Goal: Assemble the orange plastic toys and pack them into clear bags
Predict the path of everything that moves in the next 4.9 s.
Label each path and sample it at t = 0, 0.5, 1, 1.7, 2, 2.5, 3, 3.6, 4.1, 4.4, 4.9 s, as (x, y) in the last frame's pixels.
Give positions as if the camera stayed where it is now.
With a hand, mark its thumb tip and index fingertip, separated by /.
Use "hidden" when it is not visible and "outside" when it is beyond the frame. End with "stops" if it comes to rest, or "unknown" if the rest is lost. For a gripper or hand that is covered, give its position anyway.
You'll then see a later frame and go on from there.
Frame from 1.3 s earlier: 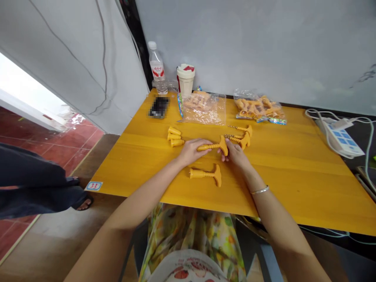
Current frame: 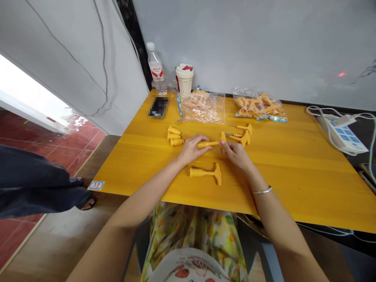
orange T-handle corkscrew with cap: (213, 143) (211, 143) (208, 149) (209, 162) stops
orange T-handle corkscrew: (241, 139) (241, 139) (238, 138) (234, 138) (232, 139) (219, 142) (216, 147) (221, 148) (219, 145) (219, 146) (217, 143)
orange plastic cap: (177, 143) (177, 143) (177, 143) (177, 143) (180, 144) (198, 144) (202, 148) stops
left hand: (211, 147)/(208, 142) (210, 146)/(210, 143) (206, 151)/(205, 150) (180, 131)/(176, 134) (184, 146)/(182, 142) (206, 146)/(203, 143) (210, 151)/(210, 147) stops
right hand: (222, 141)/(220, 150) (220, 144)/(219, 147) (240, 135)/(238, 137) (236, 140)/(237, 138) (234, 141)/(233, 138) (222, 143)/(218, 141) (217, 148)/(215, 145) (228, 137)/(220, 135) (218, 146)/(217, 154) (228, 136)/(222, 147) (218, 144)/(219, 153)

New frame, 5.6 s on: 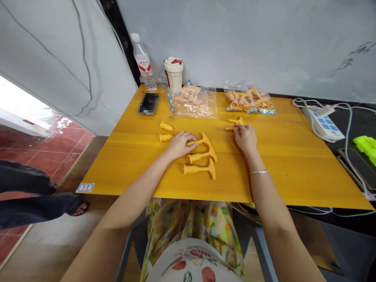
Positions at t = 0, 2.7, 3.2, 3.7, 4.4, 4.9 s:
orange T-handle corkscrew: (234, 128) (234, 129) (234, 129) (234, 129) (231, 130) (213, 127)
orange plastic cap: (166, 137) (166, 137) (166, 137) (166, 137) (168, 132) (175, 115)
left hand: (198, 145)/(196, 143) (197, 133)/(199, 132) (197, 133)/(199, 132) (197, 134)/(200, 133) (167, 137)/(171, 130) (175, 119)/(173, 115)

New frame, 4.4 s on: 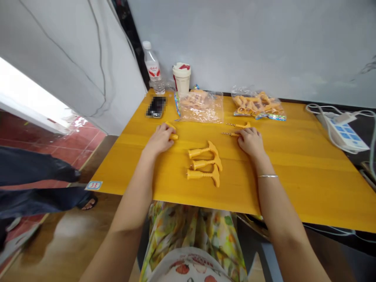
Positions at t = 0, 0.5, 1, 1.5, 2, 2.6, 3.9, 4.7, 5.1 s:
orange T-handle corkscrew: (237, 135) (219, 132) (235, 131) (226, 135) (217, 139) (216, 137) (214, 135) (201, 123) (201, 136)
orange plastic cap: (173, 136) (182, 120) (196, 134) (195, 133) (199, 138) (197, 137) (197, 138) (188, 130) (190, 136)
left hand: (172, 140)/(176, 133) (181, 122)/(179, 119) (200, 137)/(200, 131) (198, 136)/(198, 130) (205, 142)/(204, 136) (204, 140)/(205, 135) (205, 140)/(205, 136) (196, 130)/(195, 127) (197, 138)/(196, 135)
right hand: (240, 136)/(236, 132) (225, 135)/(218, 129) (230, 129)/(235, 123) (222, 136)/(223, 126) (215, 139)/(214, 135) (217, 139)/(215, 138) (223, 132)/(218, 131) (214, 139)/(211, 145) (212, 145)/(212, 150)

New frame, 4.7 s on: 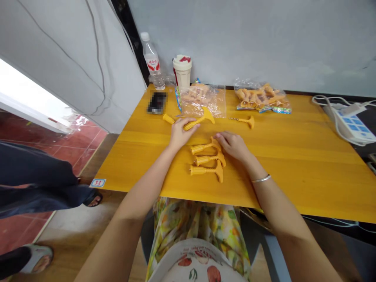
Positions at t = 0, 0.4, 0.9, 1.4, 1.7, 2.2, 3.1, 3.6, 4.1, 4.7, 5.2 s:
orange T-handle corkscrew: (211, 144) (206, 148) (206, 152) stops
orange T-handle corkscrew: (204, 118) (204, 131) (209, 140) stops
orange T-handle corkscrew: (248, 121) (248, 121) (248, 120) (238, 127) (222, 129) (217, 133) (219, 131) (218, 130) (216, 132) (204, 129) (202, 130)
orange plastic cap: (197, 149) (191, 150) (192, 156) stops
orange plastic cap: (190, 125) (192, 132) (194, 142) stops
orange plastic cap: (169, 119) (169, 119) (169, 119) (178, 123) (198, 127) (201, 133) (199, 133) (200, 134) (202, 135) (192, 130) (191, 132)
left hand: (199, 126)/(197, 123) (200, 134)/(198, 131) (196, 134)/(197, 131) (178, 126)/(183, 120) (199, 130)/(202, 125) (208, 136)/(210, 131) (207, 135)/(208, 131) (208, 136)/(208, 132) (207, 135)/(207, 132) (198, 134)/(198, 128) (199, 131)/(198, 124)
right hand: (217, 134)/(214, 140) (215, 140)/(215, 145) (243, 129)/(244, 119) (236, 129)/(234, 127) (224, 131)/(219, 127) (217, 135)/(213, 132) (222, 132)/(219, 128) (222, 131)/(220, 127) (223, 126)/(224, 144) (217, 133)/(215, 143) (216, 134)/(215, 138)

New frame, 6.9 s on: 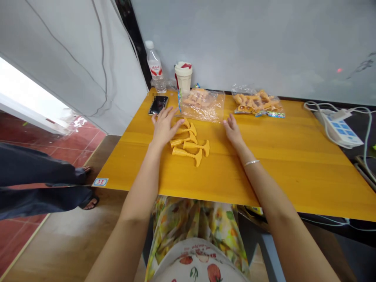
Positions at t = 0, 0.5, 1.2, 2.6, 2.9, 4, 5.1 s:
orange T-handle corkscrew: (184, 122) (182, 123) (184, 122) (263, 181) (254, 171) hidden (236, 141)
orange plastic cap: hidden hidden (175, 123) (253, 163) (247, 157) hidden (225, 133)
clear plastic zip bag: (203, 106) (221, 111) (224, 127) (230, 124) (244, 133) (235, 141) (237, 147)
left hand: (183, 121)/(180, 110) (170, 113)/(170, 111) (170, 124)/(169, 118) (226, 137)/(235, 131) (244, 150)/(248, 152) (234, 131)/(238, 125) (184, 127)/(182, 125)
right hand: (222, 120)/(227, 114) (235, 120)/(237, 123) (224, 157)/(221, 157) (263, 181)/(263, 177) (253, 168)/(252, 164) unknown

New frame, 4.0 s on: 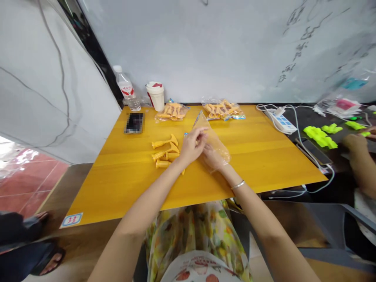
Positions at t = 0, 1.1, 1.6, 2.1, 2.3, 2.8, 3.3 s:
orange T-handle corkscrew: (170, 140) (167, 134) (169, 134) (170, 136) (171, 133) (223, 143) (257, 158)
orange plastic cap: (157, 144) hidden hidden hidden hidden hidden (251, 175)
left hand: (206, 134)/(208, 130) (164, 139)/(161, 138) (165, 138)/(164, 136) (164, 139)/(165, 138) (165, 136)/(166, 134) (225, 150)/(222, 148) (230, 164)/(229, 151)

